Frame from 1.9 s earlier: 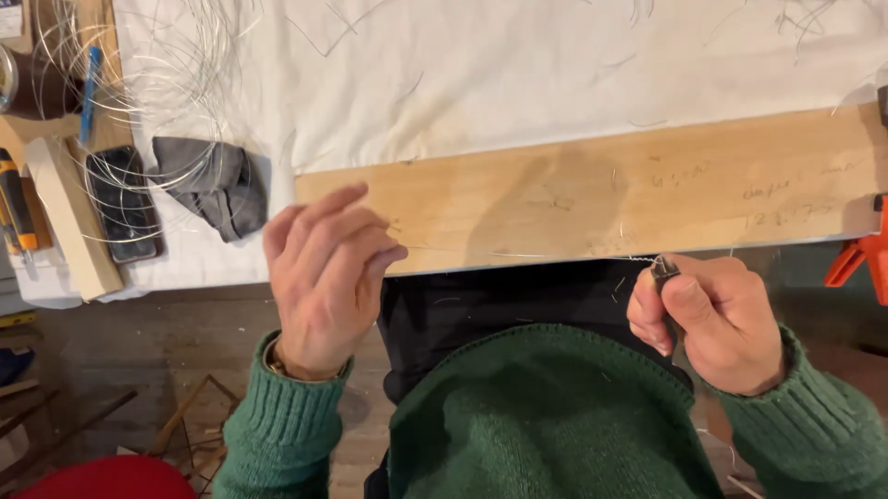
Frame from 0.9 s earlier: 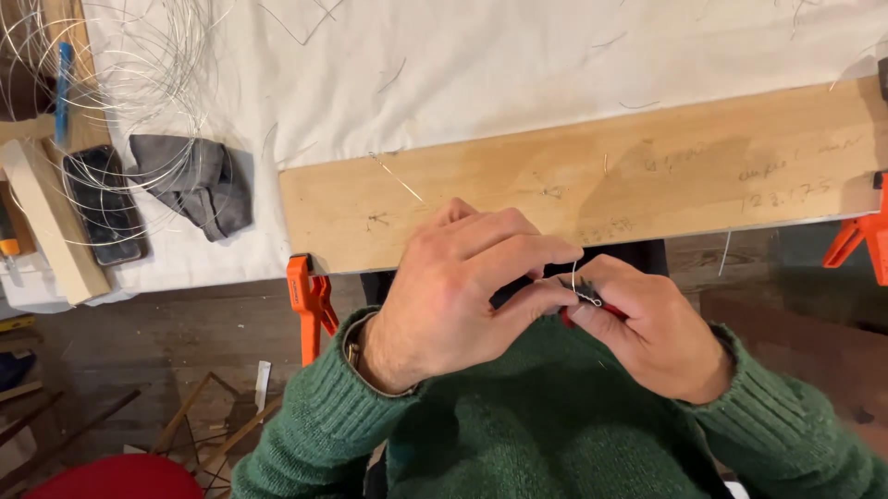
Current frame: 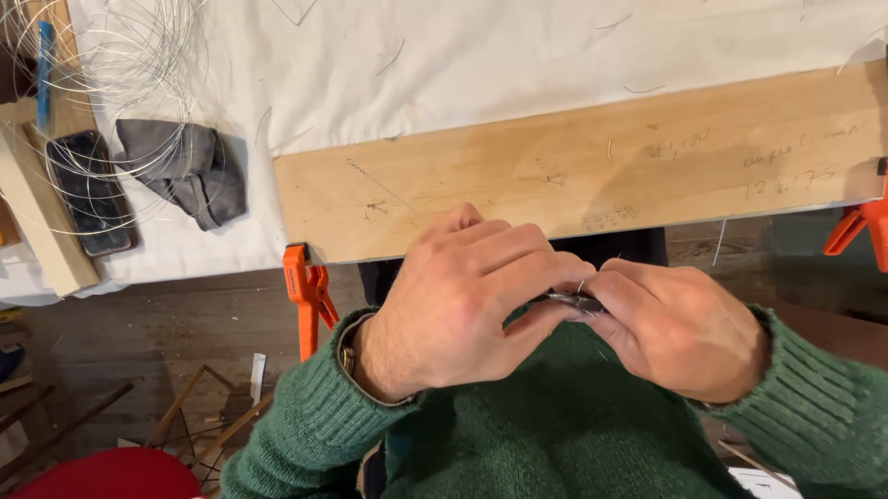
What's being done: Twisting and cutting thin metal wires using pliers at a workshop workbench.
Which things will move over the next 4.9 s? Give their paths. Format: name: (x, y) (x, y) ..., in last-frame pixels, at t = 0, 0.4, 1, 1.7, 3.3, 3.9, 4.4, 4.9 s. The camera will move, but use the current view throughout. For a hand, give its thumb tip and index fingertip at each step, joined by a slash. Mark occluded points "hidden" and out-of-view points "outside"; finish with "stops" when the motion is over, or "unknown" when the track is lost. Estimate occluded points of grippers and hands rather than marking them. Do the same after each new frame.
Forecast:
small red-handled pliers: (583, 302) (612, 233) (547, 266) (607, 268) (858, 33) (741, 199) (768, 284) (684, 354)
thin silver wire piece: (451, 236) (439, 247) (487, 278) (481, 271) hidden hidden hidden hidden
thin silver wire piece: (305, 12) (305, 12) (305, 12) (305, 12) outside (548, 147) (533, 441) (519, 498)
left hand: (565, 312)/(578, 274) (557, 299)/(558, 268) (558, 319)/(565, 305) (523, 277)/(534, 269) outside (455, 178)/(453, 169) (453, 328)/(456, 331) (487, 386)/(483, 375)
right hand: (583, 320)/(590, 293) (610, 267)/(605, 234) (564, 299)/(558, 308) (577, 280)/(577, 285) (814, 33)/(790, 57) (735, 215)/(696, 214) (769, 294)/(714, 293) (639, 360)/(636, 354)

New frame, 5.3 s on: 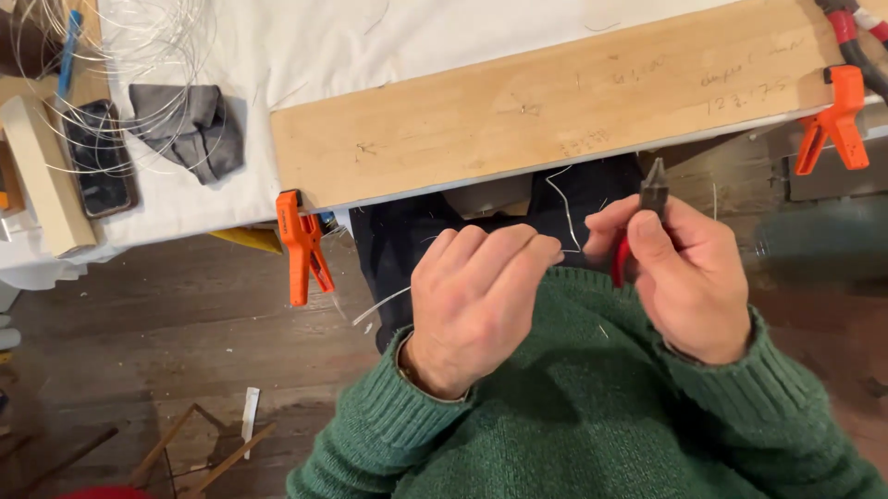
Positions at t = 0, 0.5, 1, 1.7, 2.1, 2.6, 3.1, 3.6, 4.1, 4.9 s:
small red-handled pliers: (651, 202) (595, 269) (596, 273) (599, 286) (598, 279) (607, 257) (543, 245) (702, 149) (633, 258) (613, 260)
thin silver wire piece: (465, 266) (464, 272) (453, 274) (455, 261) (446, 228) (487, 185) (442, 211) (612, 209) (472, 237) (459, 240)
left hand: (547, 262)/(552, 238) (550, 263)/(556, 243) (547, 269)/(547, 258) (548, 285)/(563, 251) (551, 288)/(554, 256) (560, 244)/(568, 243) (496, 277)/(499, 274) (403, 333)/(403, 318) (580, 270)/(599, 242) (591, 255)/(575, 228)
right hand: (624, 227)/(599, 232) (576, 276)/(565, 245) (564, 279)/(564, 250) (574, 292)/(575, 276) (574, 284)/(584, 275) (583, 255)/(592, 255) (530, 246)/(548, 238) (679, 148)/(667, 183) (618, 271)/(595, 278) (603, 272)/(566, 299)

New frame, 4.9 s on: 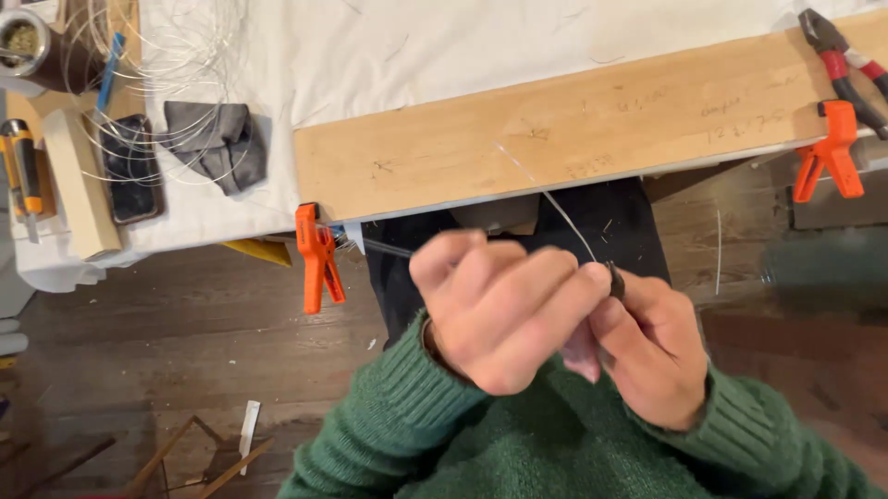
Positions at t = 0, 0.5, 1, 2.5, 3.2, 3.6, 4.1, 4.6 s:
small red-handled pliers: (613, 281) (609, 279) (592, 287) (570, 271) (575, 286) (568, 289) (561, 299) (571, 301)
thin silver wire piece: (465, 261) (463, 237) (443, 270) (438, 258) (439, 279) (425, 273) (377, 292) (437, 270)
left hand: (591, 277)/(576, 251) (566, 275)/(563, 258) (553, 278)/(553, 260) (541, 265)/(531, 259) (524, 293)/(527, 280) (542, 280)/(527, 267) (515, 272)/(531, 258) (520, 305)/(526, 301)
right hand: (604, 293)/(567, 318) (587, 295)/(609, 269) (585, 287)/(579, 299) (583, 281)/(565, 310) (570, 288)/(572, 298) (573, 292)/(567, 316) (590, 298)/(560, 354) (561, 308)/(569, 301)

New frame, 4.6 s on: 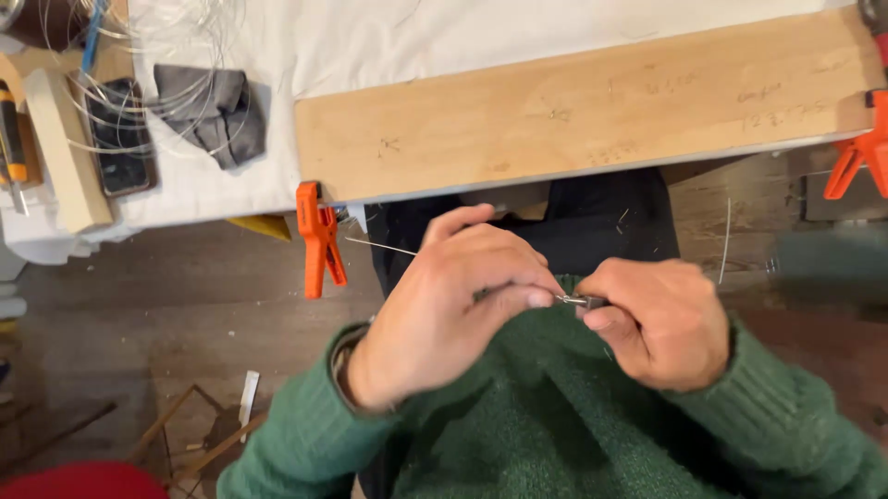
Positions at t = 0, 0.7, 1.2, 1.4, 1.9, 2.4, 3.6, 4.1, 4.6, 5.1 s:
small red-handled pliers: (592, 302) (580, 293) (581, 296) (592, 300) (592, 302) (589, 301) (593, 267) (623, 261) (554, 295) (639, 239)
thin silver wire piece: (451, 263) (418, 264) (444, 256) (454, 251) (450, 250) (449, 251) (440, 258) (570, 333) (503, 364) (518, 247)
left hand: (539, 305)/(547, 302) (546, 280)/(538, 261) (542, 284)/(547, 253) (555, 296)/(557, 242) (556, 298)/(574, 233) (557, 304)/(584, 263) (558, 306)/(562, 281) (562, 289)/(577, 268) (477, 214)/(486, 216) (407, 255)/(412, 245)
right hand: (582, 310)/(588, 301) (604, 296)/(569, 336) (601, 306)/(574, 338) (599, 305)/(582, 323) (576, 312)/(563, 294) (569, 310)/(560, 290) (598, 287)/(589, 256) (592, 286)/(590, 269) (539, 326)/(521, 306) (624, 259)/(602, 263)

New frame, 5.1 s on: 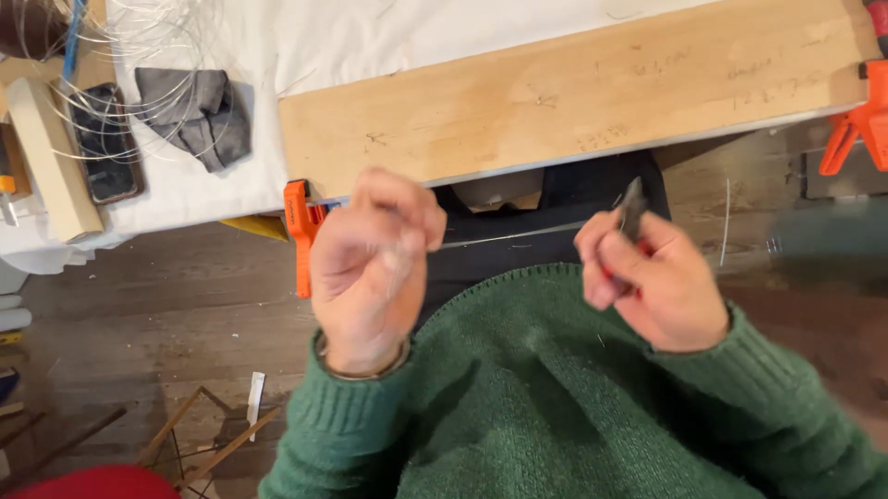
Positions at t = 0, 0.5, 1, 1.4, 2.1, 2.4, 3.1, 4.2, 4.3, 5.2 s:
small red-handled pliers: (629, 222) (660, 277) (717, 196) (595, 284) (600, 293) (599, 294) (597, 298) (595, 264) (645, 188) (592, 305)
thin silver wire piece: (506, 236) (501, 250) (473, 274) (467, 272) (471, 277) (470, 277) (503, 251) (492, 218) (602, 166) (453, 277)
left hand: (386, 250)/(390, 240) (399, 251)/(409, 211) (537, 276)/(527, 263) (554, 286)/(544, 269) (553, 290)/(545, 274) (553, 293)/(545, 278) (545, 310)/(576, 272) (535, 318)/(530, 312) (529, 347)/(521, 342) (561, 319)/(547, 294)
right hand: (614, 243)/(593, 248) (612, 274)/(611, 258) (703, 197)/(660, 193) (566, 290)/(556, 263) (564, 304)/(565, 275) (564, 305)/(565, 277) (577, 301)/(588, 290) (578, 260)/(582, 262) (600, 230)/(601, 239) (587, 332)/(563, 329)

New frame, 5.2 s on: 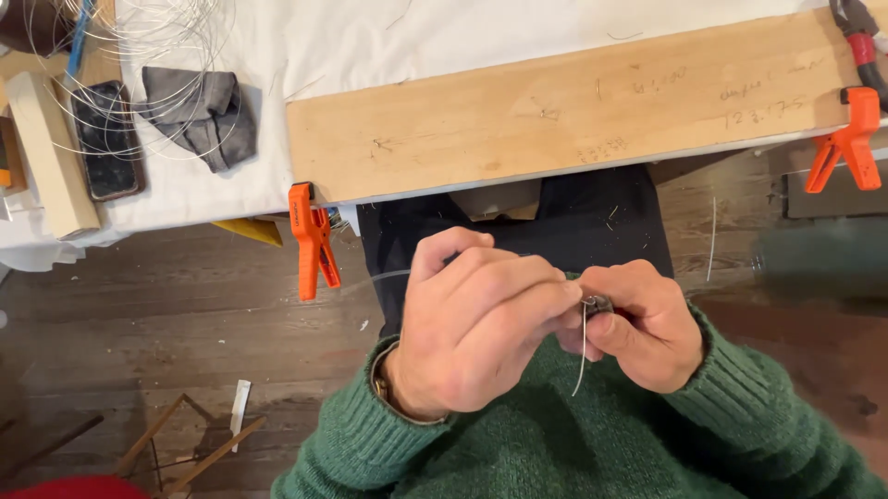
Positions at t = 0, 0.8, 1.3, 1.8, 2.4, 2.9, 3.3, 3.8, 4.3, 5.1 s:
small red-handled pliers: (598, 305) (588, 296) (587, 298) (581, 302) (580, 299) (573, 293) (565, 293) (594, 303) (597, 299) (604, 296)
thin silver wire piece: (465, 274) (435, 278) (457, 286) (459, 297) (477, 288) (480, 291) (475, 291) (497, 296) (473, 299) (495, 285)
left hand: (573, 315)/(562, 288) (570, 298)/(558, 253) (537, 315)/(540, 282) (529, 289)/(547, 286) (538, 310)/(541, 298) (541, 302)/(530, 289) (521, 297)/(527, 266) (534, 316)/(552, 276) (543, 295)/(553, 260) (549, 305)/(563, 263)
right hand: (594, 330)/(568, 329) (611, 307)/(566, 310) (586, 314)/(572, 304) (611, 304)/(558, 337) (574, 314)/(571, 302) (571, 315)/(561, 316) (582, 294)/(551, 301) (597, 307)/(576, 312) (617, 306)/(573, 306) (609, 307)/(589, 299)

